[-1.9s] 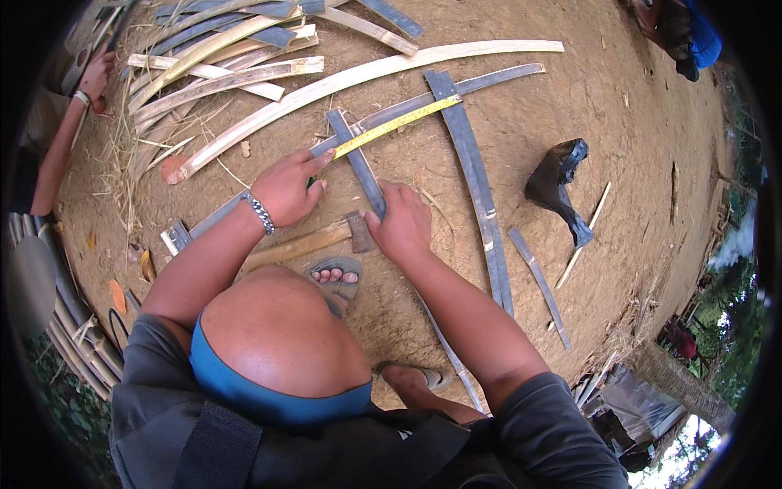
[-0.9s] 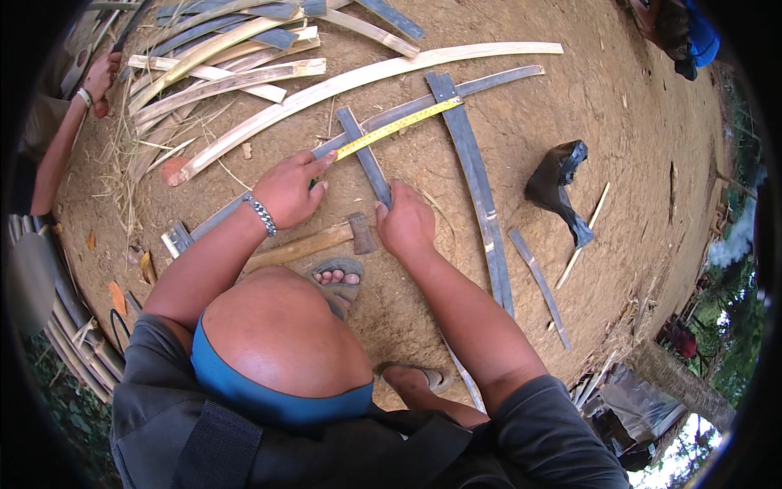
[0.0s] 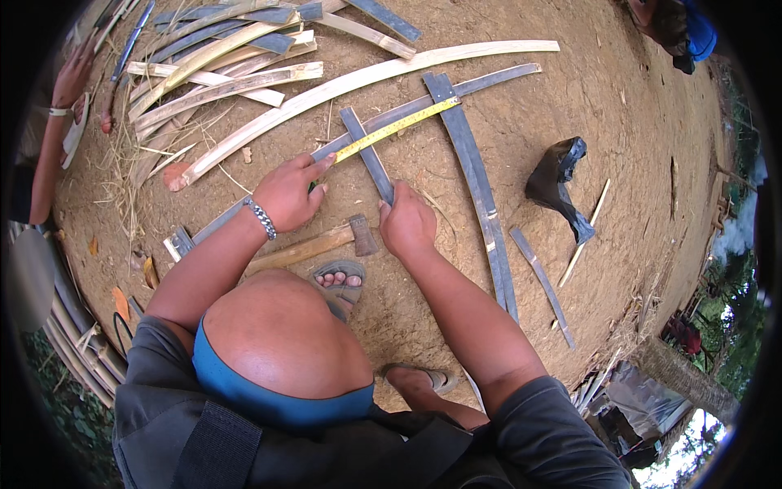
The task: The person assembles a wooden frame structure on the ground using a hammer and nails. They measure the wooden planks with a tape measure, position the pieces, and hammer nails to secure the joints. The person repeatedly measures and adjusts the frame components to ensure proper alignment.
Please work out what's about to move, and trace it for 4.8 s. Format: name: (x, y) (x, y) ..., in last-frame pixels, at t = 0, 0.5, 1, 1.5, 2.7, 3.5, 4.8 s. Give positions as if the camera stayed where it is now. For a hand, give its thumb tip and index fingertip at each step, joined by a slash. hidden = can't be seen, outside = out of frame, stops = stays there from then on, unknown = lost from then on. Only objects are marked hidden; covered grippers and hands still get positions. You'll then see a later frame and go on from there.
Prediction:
green and black tape measure: (314, 185) (315, 184) (315, 184) (315, 184) (314, 184) (302, 179) (262, 229)
narrow dark bamboo slat: (408, 235) (408, 235) (409, 235) (409, 235) (408, 235) (396, 233) (385, 229)
left hand: (317, 188)/(331, 155) (317, 187)/(331, 155) (319, 187)/(331, 156) (318, 186)/(331, 156) (318, 187)/(331, 156) (317, 181)/(325, 153) (276, 232)/(273, 205)
right hand: (384, 204)/(395, 189) (385, 203)/(396, 187) (386, 205)/(395, 189) (385, 205)/(396, 195) (385, 204)/(396, 189) (380, 203)/(384, 190) (373, 200)/(380, 182)

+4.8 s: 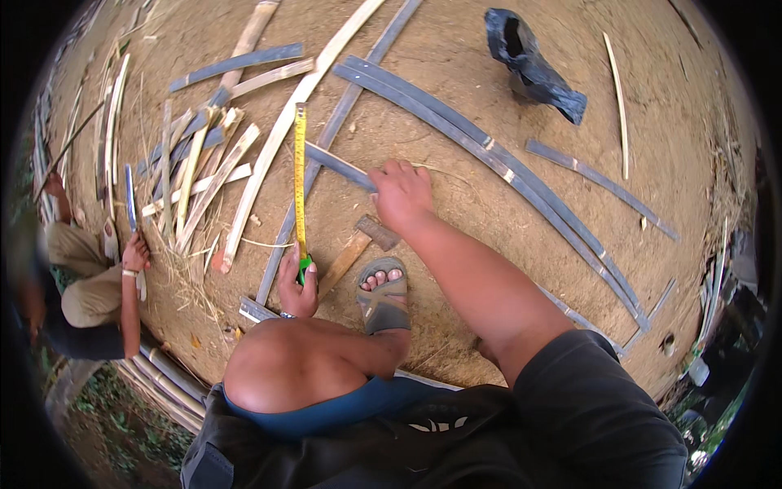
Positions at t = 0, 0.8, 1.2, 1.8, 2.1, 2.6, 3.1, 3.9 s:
green and black tape measure: (305, 268) (272, 276) (251, 251) (250, 259) stops
narrow dark bamboo slat: (415, 211) (438, 208) (439, 207) (430, 216) (427, 220) (425, 216) (429, 212) (422, 214)
left hand: (311, 265)/(299, 246) (281, 269)/(256, 258) (263, 243)/(241, 232) (348, 170)/(297, 136) (348, 176)/(297, 141) (347, 174)/(302, 142) (348, 174)/(301, 144) (364, 271)/(346, 238)
right hand: (376, 196)/(374, 178) (385, 195)/(383, 173) (386, 193)/(386, 177) (387, 200)/(385, 181) (387, 203)/(386, 183) (386, 204)/(387, 187) (402, 211)/(395, 180) (555, 79)/(547, 61)

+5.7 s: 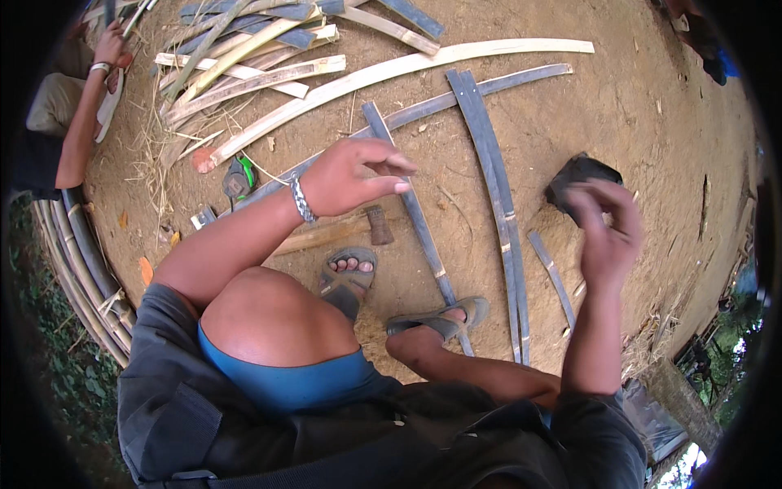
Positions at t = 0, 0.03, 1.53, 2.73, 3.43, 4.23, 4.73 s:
narrow dark bamboo slat: (422, 229) (422, 229) (422, 229) (411, 208) stops
hatchet with wooden handle: (332, 232) (332, 232) (348, 226) (425, 196) (433, 185) (437, 174) (458, 183)
left hand: (402, 187)/(408, 169) (406, 190)/(413, 174) (387, 134)/(382, 130) (362, 164)/(362, 148) (373, 168)/(371, 151) (378, 166)/(375, 153) (374, 154)/(374, 149)
right hand: (573, 196)/(585, 185) (539, 192)/(549, 179) (366, 233)/(380, 234) (404, 200)/(430, 195) (409, 190)/(440, 186) (415, 189)/(443, 169) (438, 199)/(457, 175)

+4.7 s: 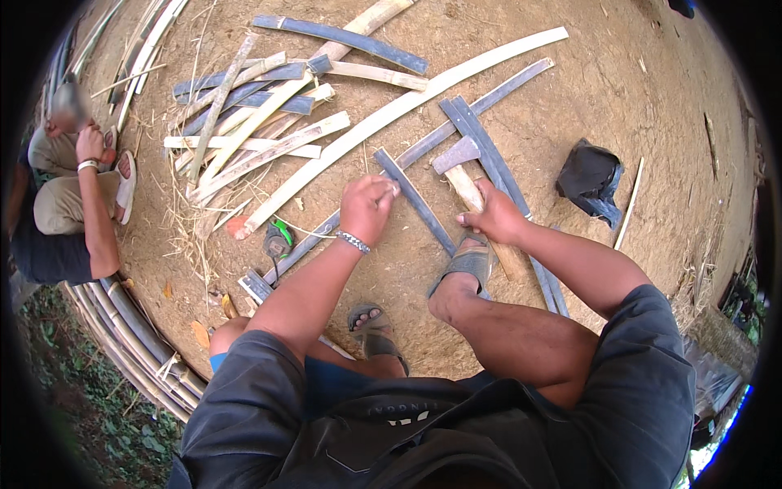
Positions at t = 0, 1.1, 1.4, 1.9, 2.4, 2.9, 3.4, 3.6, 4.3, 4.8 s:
hatchet with wooden handle: (474, 199) (451, 193) (448, 195) (444, 191) (440, 188) (466, 190) (485, 192) (473, 197) (469, 203) (462, 195)
left hand: (394, 194)/(393, 189) (397, 175)/(390, 174) (395, 178)/(390, 175) (392, 180)/(387, 176) (395, 177)/(390, 176) (399, 176)/(393, 174) (383, 148)/(373, 128) (389, 132)/(383, 100) (404, 119)/(408, 94) (402, 124)/(408, 96)
right hand: (459, 221)/(471, 194) (452, 205)/(446, 180) (450, 206)/(441, 180) (450, 206)/(437, 181) (455, 203)/(438, 177) (471, 207)/(463, 178) (486, 213)/(485, 186) (478, 215)/(474, 188) (476, 208)/(465, 185) (473, 208)/(460, 181)

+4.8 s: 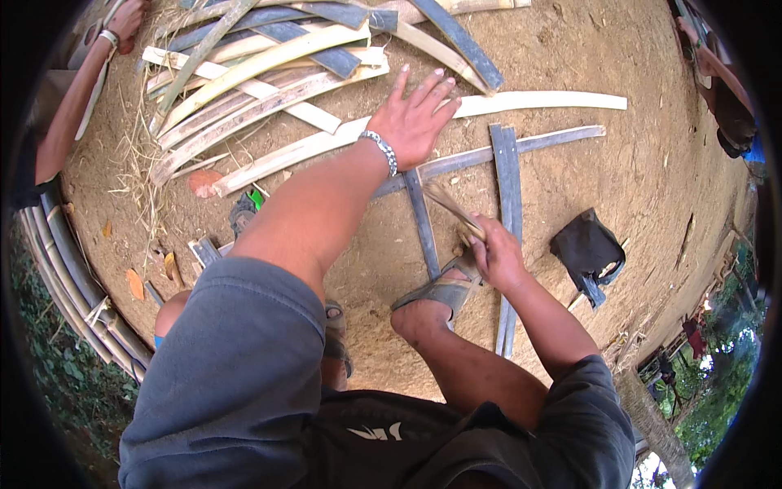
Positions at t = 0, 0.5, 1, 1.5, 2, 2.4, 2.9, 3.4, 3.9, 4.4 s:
hatchet with wooden handle: (469, 224) (490, 230) (399, 242) (405, 237) (410, 245) (415, 251) (387, 241) (386, 232) (400, 245) (403, 226)
right hand: (473, 239)/(474, 211) (480, 253)/(488, 230) (381, 258)/(403, 244) (385, 249)/(407, 236) (388, 250)/(410, 235) (385, 249)/(407, 235) (365, 238)/(370, 232) (359, 232)/(363, 225) (369, 250)/(378, 241) (390, 246)/(411, 233)

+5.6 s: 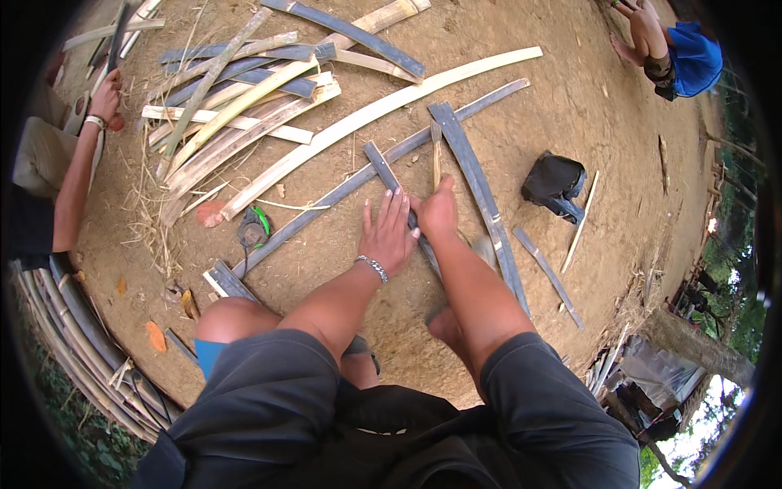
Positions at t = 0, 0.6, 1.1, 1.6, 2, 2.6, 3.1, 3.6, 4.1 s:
narrow dark bamboo slat: (426, 246) (426, 246) (426, 246) (426, 246) (426, 246) (426, 246) (426, 246) (425, 258) (409, 244)
hatchet with wooden handle: (436, 169) (431, 156) (464, 194) (427, 159) (434, 171) (514, 123) (512, 137) stops
left hand: (413, 226)/(404, 194) (424, 180)/(419, 182) (434, 183)/(426, 182) (437, 184)/(427, 188) (436, 184)/(426, 188) (427, 177)/(420, 173) (416, 179)/(412, 170) (420, 178)/(414, 175) (420, 181)/(415, 182)
right hand: (409, 198)/(443, 183) (413, 187)/(434, 174) (466, 220)/(466, 197) (450, 168)/(435, 152) (451, 193)/(444, 171) (512, 156)/(521, 127) (456, 205)/(456, 184) (419, 235)/(426, 218) (412, 242)/(416, 231)

